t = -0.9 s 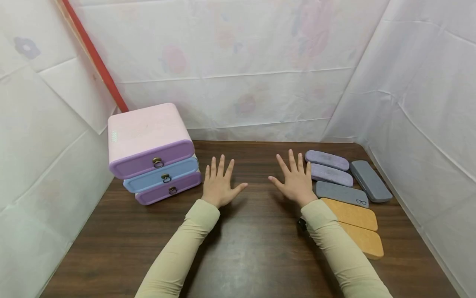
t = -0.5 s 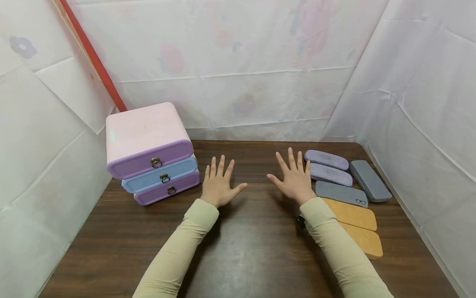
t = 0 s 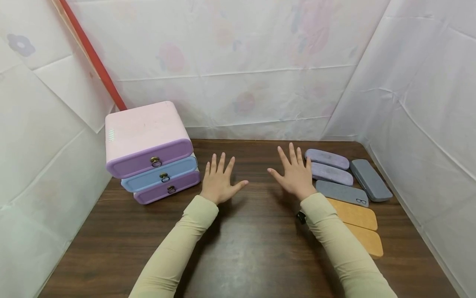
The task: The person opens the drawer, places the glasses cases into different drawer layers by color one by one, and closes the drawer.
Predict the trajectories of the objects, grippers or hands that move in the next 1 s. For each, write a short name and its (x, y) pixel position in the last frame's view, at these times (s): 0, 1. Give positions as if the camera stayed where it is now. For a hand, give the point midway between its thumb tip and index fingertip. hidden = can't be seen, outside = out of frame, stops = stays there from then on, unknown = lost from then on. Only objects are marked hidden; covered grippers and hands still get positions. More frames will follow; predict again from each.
left hand: (234, 169) (216, 140)
right hand: (268, 158) (263, 125)

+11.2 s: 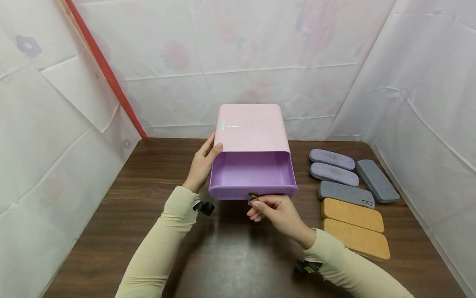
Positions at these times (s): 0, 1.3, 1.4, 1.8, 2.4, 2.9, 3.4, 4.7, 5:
right hand: (245, 206) (246, 223) (245, 224) (246, 226) (246, 227) (260, 233) (288, 226) (320, 228) (321, 231)

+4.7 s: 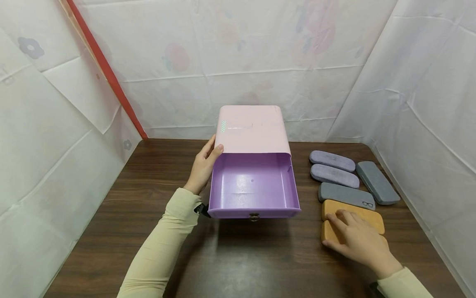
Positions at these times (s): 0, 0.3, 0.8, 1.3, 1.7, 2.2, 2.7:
yellow glasses case: (353, 240) (352, 239) (351, 239) (348, 239) (345, 241) (346, 239) (345, 218)
right hand: (320, 229) (322, 232) (328, 236) (326, 236) (325, 237) (326, 235) (329, 215)

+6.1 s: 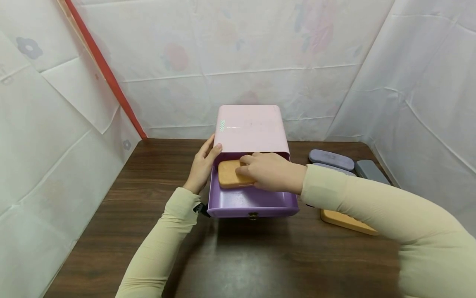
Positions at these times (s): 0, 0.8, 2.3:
yellow glasses case: (245, 173) (246, 166) (249, 164)
right hand: (239, 180) (243, 169) (316, 171)

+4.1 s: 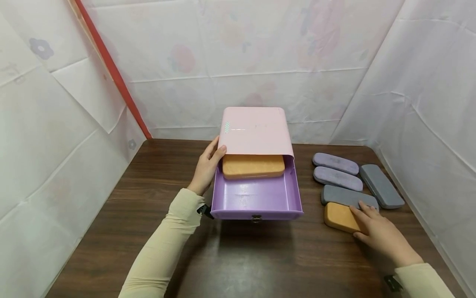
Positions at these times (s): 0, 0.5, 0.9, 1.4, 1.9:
yellow glasses case: (353, 220) (352, 221) (351, 223) (348, 224) (346, 193)
right hand: (348, 222) (348, 223) (348, 225) (346, 226) (345, 199)

